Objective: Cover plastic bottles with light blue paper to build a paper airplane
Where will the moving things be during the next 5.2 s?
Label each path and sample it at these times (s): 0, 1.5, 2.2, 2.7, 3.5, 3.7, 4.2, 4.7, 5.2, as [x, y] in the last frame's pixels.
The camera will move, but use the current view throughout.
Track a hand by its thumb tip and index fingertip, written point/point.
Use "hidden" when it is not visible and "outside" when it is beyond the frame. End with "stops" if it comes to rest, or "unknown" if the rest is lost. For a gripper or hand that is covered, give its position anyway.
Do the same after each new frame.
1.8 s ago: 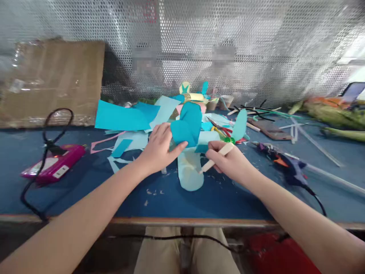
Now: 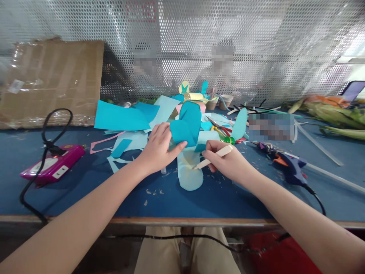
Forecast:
cream marker pen: [213, 158] [213, 158] [215, 157] [215, 158] [218, 152] [215, 154] stops
right hand: [204, 156]/[211, 161] [204, 154]/[211, 159] [206, 154]/[215, 160] [206, 155]/[217, 161] [207, 149]/[215, 154] [203, 150]/[212, 156] stops

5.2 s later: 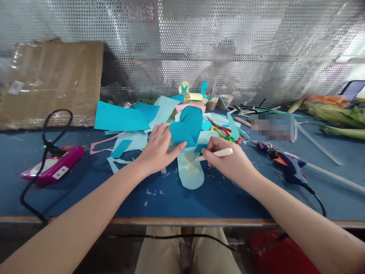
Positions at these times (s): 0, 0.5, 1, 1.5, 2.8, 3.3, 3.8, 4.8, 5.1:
cream marker pen: [214, 155] [213, 155] [213, 155] [215, 154] [212, 156] [212, 156] [213, 155] [226, 147] [239, 145]
left hand: [185, 144]/[171, 146] [186, 145]/[171, 146] [185, 144]/[173, 145] [185, 144]/[170, 147] [185, 145]/[171, 146] [185, 144]/[171, 146] [185, 144]/[170, 146] [184, 141]/[174, 143] [175, 130]/[180, 138]
right hand: [203, 152]/[211, 156] [202, 152]/[210, 157] [202, 152]/[209, 157] [205, 152]/[212, 156] [201, 152]/[210, 157] [202, 152]/[210, 158] [203, 152]/[211, 157] [215, 139]/[224, 149] [234, 132]/[235, 151]

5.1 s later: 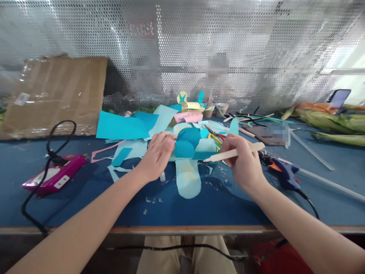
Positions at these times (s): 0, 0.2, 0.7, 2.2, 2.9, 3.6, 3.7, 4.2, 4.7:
cream marker pen: [234, 153] [239, 153] [241, 144] [220, 148] [207, 135] [209, 142] [208, 142] [205, 144] [203, 144]
light blue and teal paper airplane: [189, 150] [189, 150] [188, 149] [185, 145] [185, 140] [188, 148] stops
left hand: [174, 140]/[179, 147] [173, 141]/[181, 145] [166, 151]/[172, 142] [175, 143]/[174, 132] [177, 137]/[173, 133] [182, 145]/[177, 134] stops
right hand: [229, 141]/[230, 159] [236, 139]/[229, 158] [234, 127]/[230, 143] [206, 140]/[202, 142] [196, 130]/[201, 134] [197, 135]/[206, 143] [195, 136]/[205, 143] [192, 138]/[201, 144] [190, 138]/[198, 144]

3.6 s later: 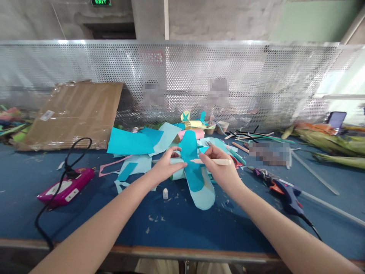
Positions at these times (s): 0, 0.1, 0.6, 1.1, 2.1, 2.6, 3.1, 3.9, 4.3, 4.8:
right hand: [200, 154]/[209, 162] [199, 155]/[207, 162] [196, 157]/[204, 163] [194, 156]/[201, 163] [196, 157]/[205, 163] [205, 154]/[212, 160] [207, 155]/[214, 161] [204, 161]/[211, 165] [200, 166]/[207, 168] [199, 165]/[206, 168]

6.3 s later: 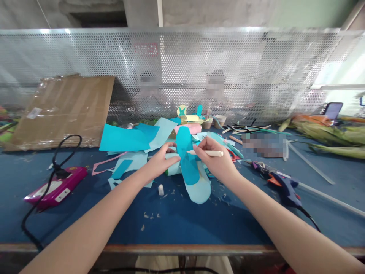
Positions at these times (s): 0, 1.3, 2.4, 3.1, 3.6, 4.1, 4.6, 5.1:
cream marker pen: [205, 153] [212, 154] [202, 156] [211, 156] [213, 154] [210, 157] [214, 154] [209, 149]
right hand: [194, 148]/[201, 153] [203, 152]/[210, 156] [189, 155]/[196, 159] [202, 154]/[211, 158] [204, 152]/[212, 155] [202, 155]/[210, 158] [204, 152]/[213, 157] [198, 145]/[204, 151]

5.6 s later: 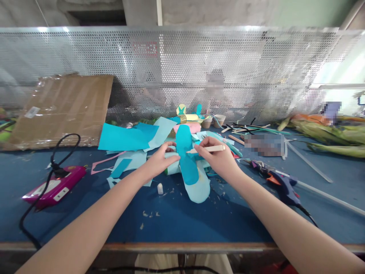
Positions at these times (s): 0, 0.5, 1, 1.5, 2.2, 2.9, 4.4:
right hand: [195, 147]/[202, 152] [195, 147]/[203, 152] [197, 145]/[204, 152] [196, 146]/[202, 152] [194, 147]/[202, 154] [190, 152]/[196, 156] [193, 149]/[200, 154]

